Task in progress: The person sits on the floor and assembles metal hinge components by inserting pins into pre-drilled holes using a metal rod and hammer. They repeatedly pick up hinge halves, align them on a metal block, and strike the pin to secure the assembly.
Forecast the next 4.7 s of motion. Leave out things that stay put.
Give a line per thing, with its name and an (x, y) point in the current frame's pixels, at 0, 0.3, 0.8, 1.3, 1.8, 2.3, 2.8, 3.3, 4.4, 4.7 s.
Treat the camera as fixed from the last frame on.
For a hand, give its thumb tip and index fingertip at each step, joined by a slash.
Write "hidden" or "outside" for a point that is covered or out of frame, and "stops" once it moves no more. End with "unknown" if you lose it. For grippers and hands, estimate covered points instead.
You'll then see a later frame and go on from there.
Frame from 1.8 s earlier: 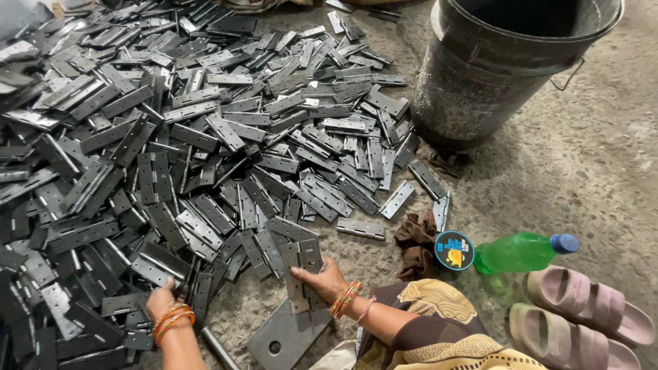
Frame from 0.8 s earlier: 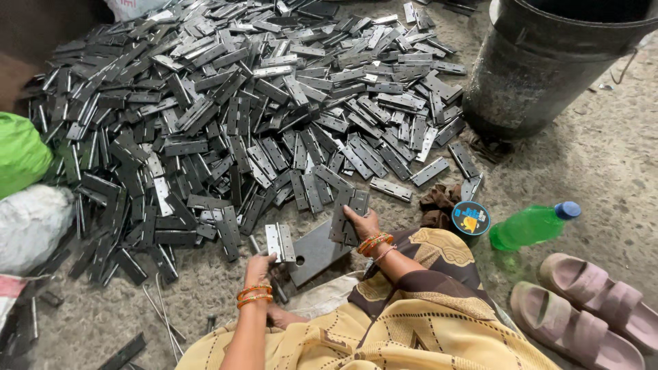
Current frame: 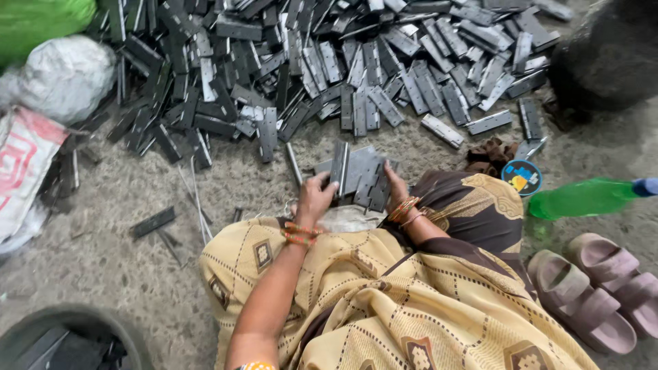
stack of metal hinges: (374, 183) (371, 171) (366, 170) (361, 167) (358, 170) (350, 167) (351, 162) (354, 162) stops
steel rod: (294, 165) (294, 165) (294, 165) (294, 165) (294, 165) (285, 159) (290, 166) (260, 113) (273, 153) (341, 160)
left hand: (337, 183)/(335, 174) (364, 196)/(363, 183) (359, 191)/(353, 173) (352, 177)/(347, 158) (351, 178)/(347, 159) (304, 177)/(297, 169) (300, 184)/(293, 182) (279, 152)/(272, 138) (303, 178)/(300, 163) (332, 186)/(330, 180)
right hand: (387, 162)/(375, 168) (361, 171)/(363, 175) (361, 171)/(364, 172) (353, 180)/(354, 167) (353, 177)/(353, 162) (349, 174)/(349, 158) (350, 172)/(351, 156) (349, 172)/(350, 157) (349, 166)/(349, 155) (347, 167)/(349, 155)

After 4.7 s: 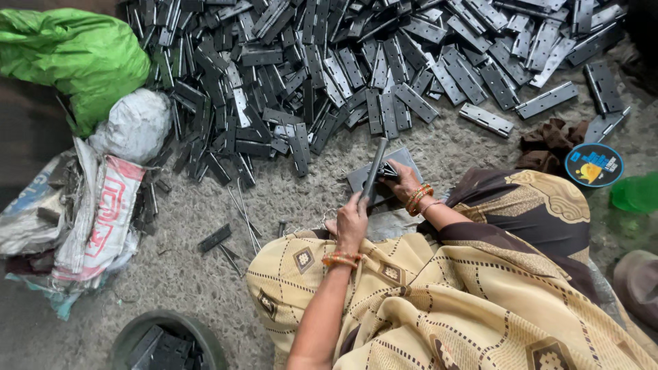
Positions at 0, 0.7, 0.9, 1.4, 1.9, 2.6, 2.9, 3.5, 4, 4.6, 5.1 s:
stack of metal hinges: (387, 173) (394, 181) (382, 194) (379, 214) (359, 212) (154, 363) (154, 363) hidden hidden hidden hidden
steel rod: (373, 173) (341, 186) (334, 185) (335, 193) stops
dark steel hinge with pin: (328, 132) (328, 132) (328, 132) (328, 132) (328, 132) (328, 132) (328, 132) (328, 132) (327, 121) (330, 104) (358, 167)
left hand: (365, 199)/(363, 192) (352, 193)/(351, 188) (370, 204)/(364, 200) (395, 228)/(386, 221) (381, 218)/(376, 217) (205, 301)/(204, 297) (227, 213)/(224, 210) (325, 147)/(314, 142) (320, 139)/(307, 128) (325, 123)/(320, 122) (358, 171)/(354, 171)
right hand: (381, 179)/(383, 167) (402, 167)/(403, 168) (390, 179)/(393, 182) (390, 192)/(390, 191) (402, 171)/(388, 175) (421, 156)/(413, 150) (445, 137)/(440, 133) (422, 141)/(420, 137) (408, 140)/(406, 138) (405, 142)/(404, 140) (394, 162)/(394, 168)

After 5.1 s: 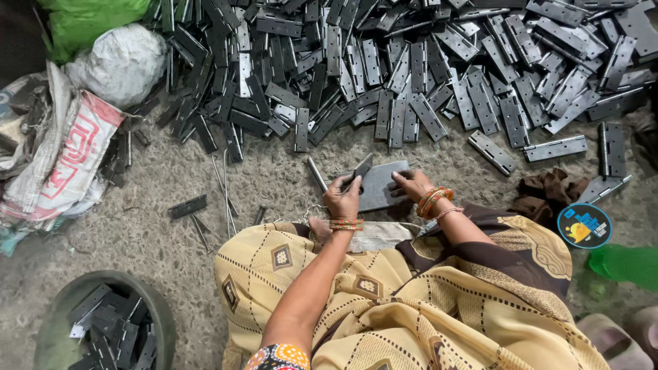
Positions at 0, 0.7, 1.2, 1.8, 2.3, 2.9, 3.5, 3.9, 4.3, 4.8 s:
steel rod: (320, 179) (320, 179) (320, 179) (320, 179) (320, 179) (330, 187) (331, 184) (363, 144) (392, 164) (392, 163)
dark steel hinge with pin: (358, 173) (411, 154) (392, 164) (388, 164) (404, 165) (409, 160) (410, 160) (400, 157) stops
left hand: (358, 177)/(353, 175) (386, 195)/(375, 177) (391, 193)/(387, 184) (372, 187)/(378, 185) (372, 183)/(375, 181) (340, 195)/(327, 189) (340, 185)/(338, 186) (362, 179)/(352, 149) (378, 196)/(378, 167) (378, 195)/(377, 168)
right hand: (394, 172)/(392, 177) (411, 152)/(404, 142) (401, 160)/(389, 157) (408, 156)/(398, 160) (405, 163)/(406, 160) (403, 163)/(406, 157) (402, 164)/(405, 154) (397, 161)/(400, 151) (395, 164)/(396, 154) (393, 166)/(393, 154)

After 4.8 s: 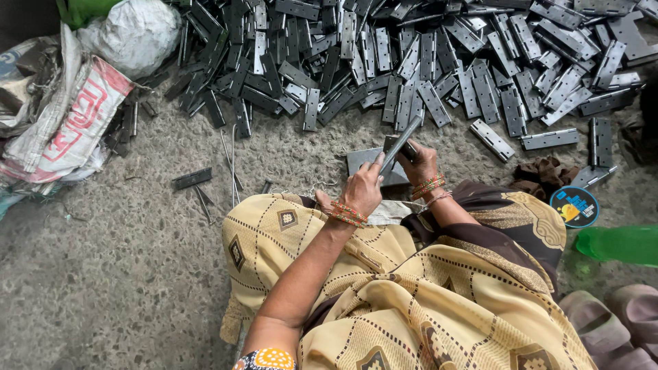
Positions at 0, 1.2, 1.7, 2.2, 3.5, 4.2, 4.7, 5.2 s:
steel rod: (397, 147) (402, 65) (396, 116) (394, 147) (391, 140) (399, 141) (307, 96) (386, 95)
left hand: (380, 178)/(382, 152) (374, 139)/(366, 111) (379, 149)/(374, 129) (378, 169)/(374, 154) (377, 165)/(375, 157) (383, 164)/(379, 158) (344, 146)/(346, 127) (365, 137)/(365, 135)

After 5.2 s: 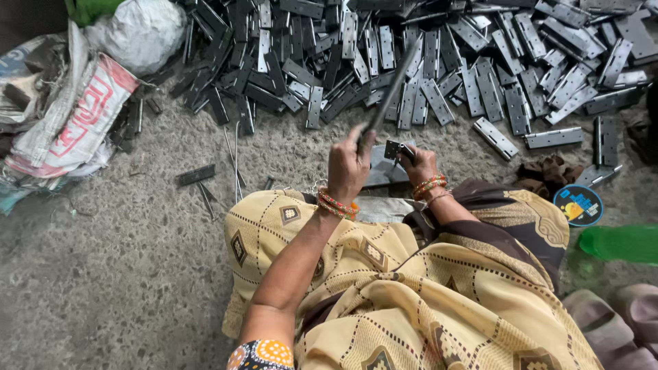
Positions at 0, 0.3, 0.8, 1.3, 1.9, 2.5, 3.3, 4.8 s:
steel rod: (391, 95) (394, 116) (372, 66) (389, 145) (383, 148) (376, 160) (350, 153) (350, 153)
dark steel hinge with pin: (399, 152) (397, 151) (397, 152) (402, 158) (399, 160) (403, 163) (395, 169) (416, 178)
left hand: (370, 136)/(369, 134) (382, 150)/(377, 132) (366, 129)/(363, 118) (379, 163)/(374, 164) (373, 167)/(368, 169) (363, 174)/(363, 181) (379, 169)/(377, 168) (409, 172)/(414, 177)
right hand: (397, 154)/(399, 145) (396, 156)/(396, 149) (397, 159)/(397, 152) (401, 157)/(402, 152) (401, 156)/(403, 151) (404, 155)/(405, 154) (405, 159)/(403, 162) (425, 171)/(435, 155)

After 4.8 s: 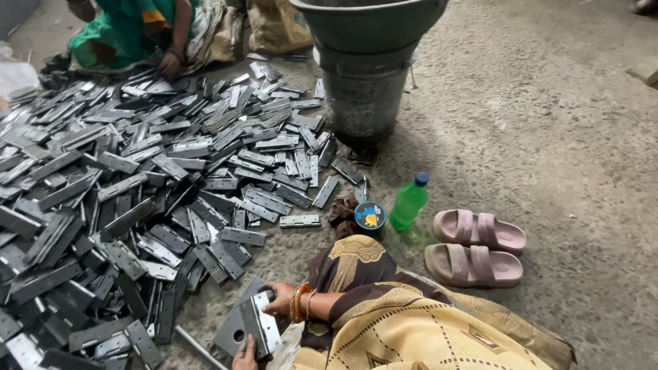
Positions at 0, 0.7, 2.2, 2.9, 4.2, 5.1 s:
dark steel hinge with pin: (261, 323) outside outside stops
folded steel hinge: (144, 344) (144, 344) outside (213, 340) (239, 319) (235, 315)
left hand: (251, 325)/(261, 321) outside outside (213, 355)/(204, 358) (220, 336)/(234, 330) (219, 338)/(216, 345)
right hand: (261, 310)/(256, 290) (251, 294)/(247, 285) (228, 305)/(225, 298) (227, 316)/(224, 305) (218, 315)/(220, 305) (220, 315)/(221, 314)

